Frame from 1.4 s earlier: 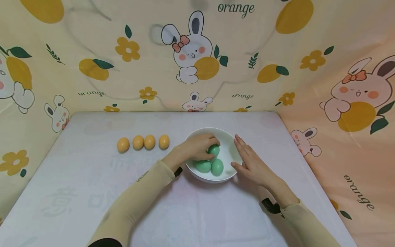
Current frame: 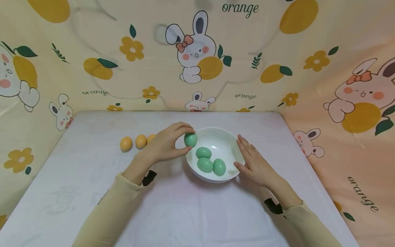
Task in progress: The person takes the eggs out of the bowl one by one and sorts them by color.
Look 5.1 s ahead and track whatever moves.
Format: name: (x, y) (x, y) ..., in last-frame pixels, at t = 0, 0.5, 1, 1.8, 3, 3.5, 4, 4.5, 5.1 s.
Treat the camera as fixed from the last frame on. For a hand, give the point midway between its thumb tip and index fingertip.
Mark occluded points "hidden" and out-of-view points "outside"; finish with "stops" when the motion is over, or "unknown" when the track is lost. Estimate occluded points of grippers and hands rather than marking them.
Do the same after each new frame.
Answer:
green egg: (191, 139) (167, 141) (145, 147) (122, 164) (120, 166) stops
left hand: (196, 141) (172, 142) (151, 148) (128, 165) (126, 168) (138, 157) (163, 149) (192, 146) (220, 156)

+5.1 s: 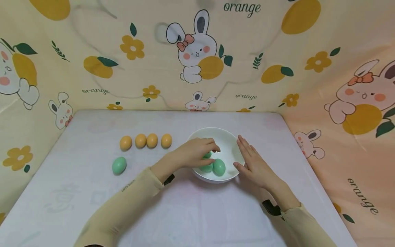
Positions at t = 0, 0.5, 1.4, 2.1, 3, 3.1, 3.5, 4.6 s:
green egg: (218, 167) (218, 167) (219, 166) (220, 159) (188, 144) (182, 143) (160, 145) (136, 162)
left hand: (220, 157) (225, 165) (226, 168) (226, 161) (194, 145) (188, 144) (167, 146) (142, 162)

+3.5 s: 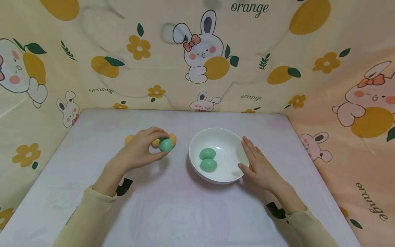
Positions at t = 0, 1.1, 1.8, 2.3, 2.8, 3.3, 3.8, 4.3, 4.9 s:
green egg: (165, 145) (141, 161) stops
left hand: (171, 147) (147, 162) (144, 165) (143, 165) (146, 163) (158, 154) (178, 150) (203, 151) (219, 157)

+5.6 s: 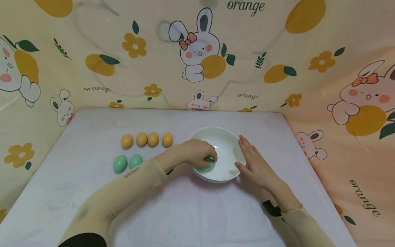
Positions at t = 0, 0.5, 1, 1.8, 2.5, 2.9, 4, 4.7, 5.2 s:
green egg: (207, 165) (209, 166) (210, 165) (211, 157) (193, 149) (176, 147) (150, 159) stops
left hand: (215, 163) (215, 167) (216, 166) (218, 158) (199, 151) (183, 149) (158, 160) stops

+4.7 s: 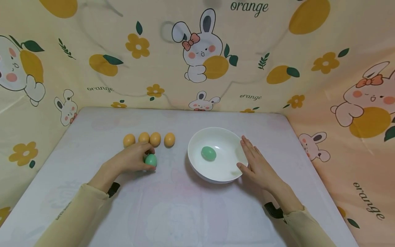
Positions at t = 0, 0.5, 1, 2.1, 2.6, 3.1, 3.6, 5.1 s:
left hand: (158, 163) (158, 162) (162, 154) (203, 144) (213, 149) (219, 153) (222, 158) (218, 150)

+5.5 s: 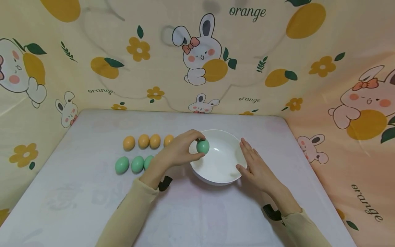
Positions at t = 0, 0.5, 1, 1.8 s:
green egg: (202, 146) (185, 144) (172, 149) (165, 159)
left hand: (208, 148) (190, 145) (178, 150) (171, 160)

